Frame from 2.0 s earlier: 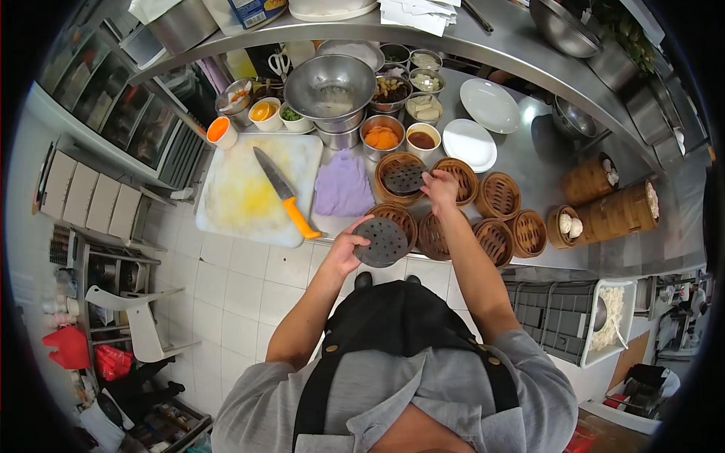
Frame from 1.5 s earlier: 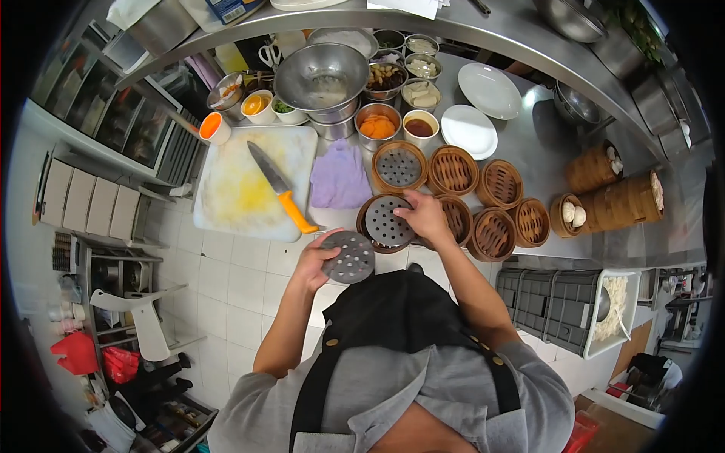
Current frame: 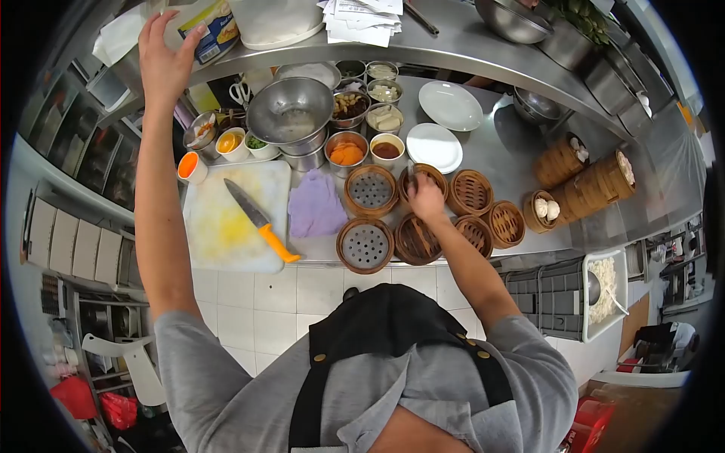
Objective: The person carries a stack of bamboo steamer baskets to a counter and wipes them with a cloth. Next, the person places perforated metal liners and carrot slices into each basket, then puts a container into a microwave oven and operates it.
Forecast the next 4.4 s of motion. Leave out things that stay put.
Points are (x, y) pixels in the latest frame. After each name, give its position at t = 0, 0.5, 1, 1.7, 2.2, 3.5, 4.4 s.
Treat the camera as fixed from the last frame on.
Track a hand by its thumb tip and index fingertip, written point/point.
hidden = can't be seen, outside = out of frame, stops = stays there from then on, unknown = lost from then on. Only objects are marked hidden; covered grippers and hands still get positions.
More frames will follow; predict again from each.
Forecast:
left hand: (200, 22)/(176, 1) (189, 33)/(168, 30) (190, 29)/(168, 23) (323, 149)/(315, 124) (489, 383)/(510, 377) outside outside
right hand: (412, 185)/(419, 174) (437, 183)/(445, 174) (439, 186)/(445, 175) (475, 183)/(474, 185) (481, 365)/(469, 353) unknown

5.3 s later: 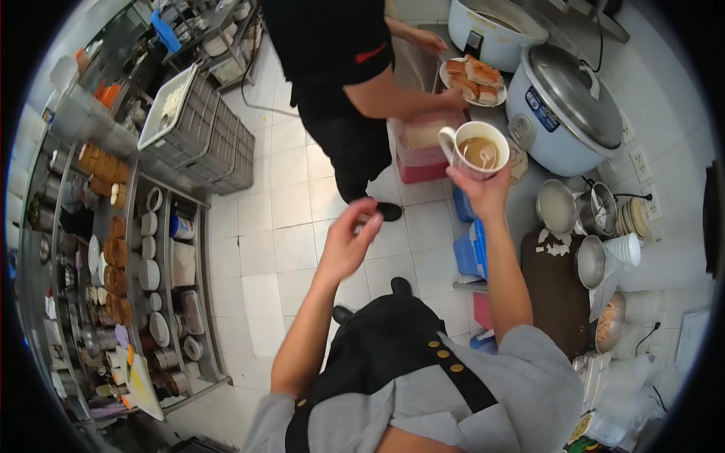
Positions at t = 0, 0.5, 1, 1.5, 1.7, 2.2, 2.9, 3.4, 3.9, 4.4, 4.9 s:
pink polka-dot mug: (479, 152) (178, 307) (70, 279) (59, 214) (59, 203) (53, 199) (51, 211) (50, 213) (78, 227) (132, 280) (159, 315)
left hand: (377, 219)/(374, 207) (198, 303)/(210, 312) (110, 304)/(117, 316) (67, 238)/(78, 247) (67, 227)/(73, 236) (62, 224)/(64, 234) (56, 232)/(60, 239) (59, 233)/(61, 242) (89, 240)/(94, 250) (143, 289)/(149, 288) (168, 318)/(172, 316)
right hand: (452, 164)/(486, 135) (238, 323)/(228, 259) (146, 272)/(144, 235) (212, 227)/(223, 222) (212, 223)/(223, 220) (216, 225)/(226, 225) (216, 225)/(227, 224) (217, 225)/(227, 225) (220, 226)/(229, 225) (212, 223)/(220, 221) (208, 235)/(218, 230)

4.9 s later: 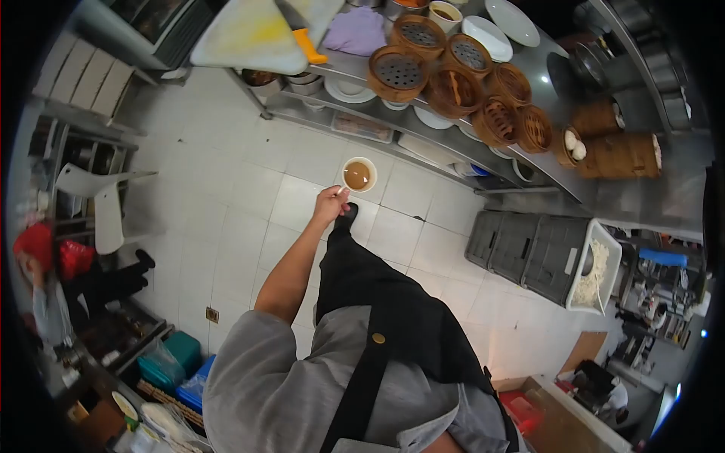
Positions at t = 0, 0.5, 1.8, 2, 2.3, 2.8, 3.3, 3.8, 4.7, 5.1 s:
pink polka-dot mug: (358, 176) (400, 168) (479, 152) (481, 154) (481, 153) (481, 149) hidden hidden hidden hidden
left hand: (348, 187)/(348, 194) (390, 170)/(386, 179) (476, 154)/(472, 157) (479, 156)/(474, 156) (479, 151)/(476, 154) (477, 153)/(472, 145) (424, 225)/(417, 205) (476, 146)/(475, 134) unknown
right hand: (426, 301)/(426, 303) (423, 290)/(424, 295) (435, 294)/(428, 308) (438, 294)/(431, 308) (439, 291)/(431, 306) (433, 289)/(425, 302) (460, 274)/(448, 280) (513, 139)/(514, 131) unknown

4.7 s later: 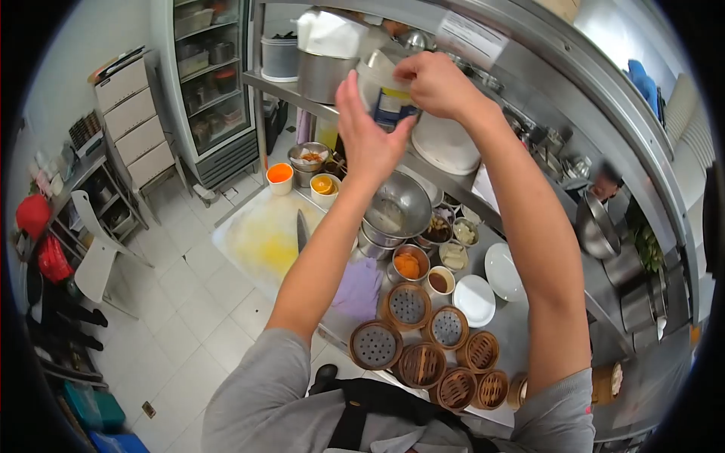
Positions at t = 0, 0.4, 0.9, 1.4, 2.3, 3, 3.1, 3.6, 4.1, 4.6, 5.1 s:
perforated metal liner: hidden hidden hidden hidden (407, 374) (451, 390) stops
perforated metal liner: hidden hidden hidden hidden hidden hidden (389, 379) (446, 398) (491, 388) stops
stack of perforated metal liners: hidden hidden hidden (441, 173) (428, 375) (414, 384) (406, 379) (462, 397) (465, 326) hidden hidden
left hand: (402, 117)/(348, 75) (395, 131)/(323, 84) (390, 144)/(320, 81) (399, 145)/(372, 103) (427, 369)/(441, 367) (417, 375)/(426, 369) (408, 374)/(417, 364) (466, 391)/(475, 384) (451, 329)/(463, 305) (434, 74)/(459, 70) (435, 75)/(444, 61)
right hand: (421, 72)/(400, 63) (397, 110)/(381, 90) (381, 105)/(377, 98) (434, 193)/(446, 174) (483, 356)/(485, 357) (426, 374)/(431, 366) (427, 367)/(435, 360) (470, 393)/(473, 388) (507, 381)/(518, 375) (473, 362)/(480, 351) (481, 342)/(487, 327)

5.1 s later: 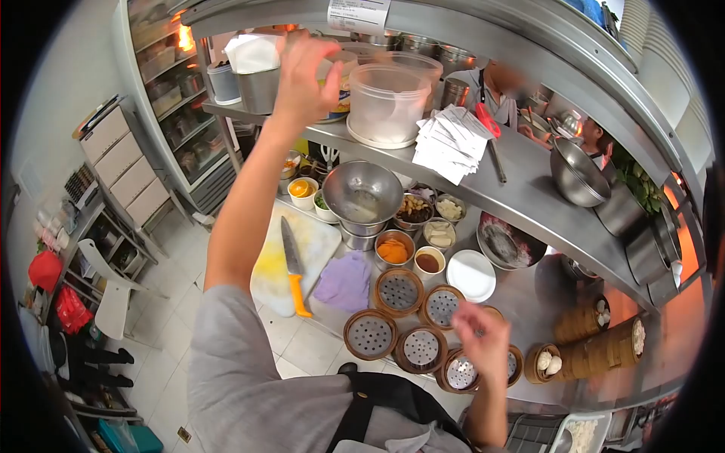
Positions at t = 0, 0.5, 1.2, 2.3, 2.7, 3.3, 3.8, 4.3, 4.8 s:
bunch of carrot slices: hidden hidden hidden hidden (390, 239) (394, 282) (398, 283) (396, 288) (397, 290)
left hand: (336, 61)/(340, 46) (306, 179)/(308, 169) (344, 300)/(350, 289) (354, 285)/(354, 278) stops
right hand: (456, 319)/(460, 301) (409, 197)/(404, 189) (386, 242)/(387, 238) (390, 243)/(398, 239) (387, 235)/(391, 234) (390, 284)/(397, 274) (400, 278)/(402, 275) (397, 289)/(399, 285) (406, 287)/(409, 288)

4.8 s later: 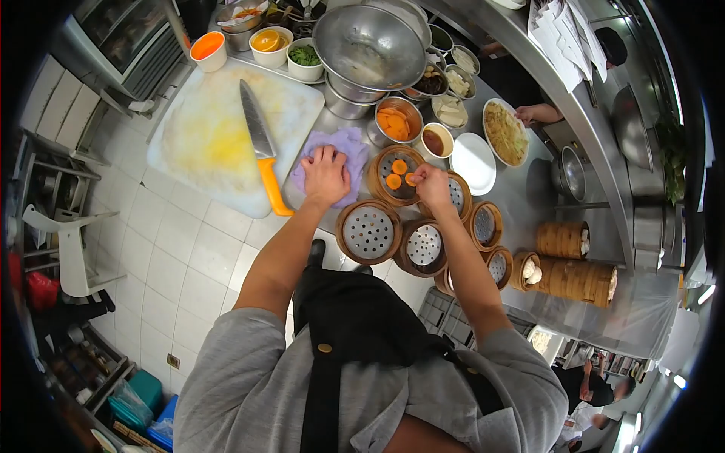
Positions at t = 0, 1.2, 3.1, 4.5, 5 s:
left hand: (344, 167)/(344, 157) (344, 168)/(344, 156) (345, 172)/(341, 162) (364, 247)/(364, 243) (361, 240)/(365, 224)
right hand: (412, 172)/(414, 174) (400, 109)/(403, 109) (395, 110)/(400, 105) (389, 232)/(388, 226) (404, 128)/(405, 119)

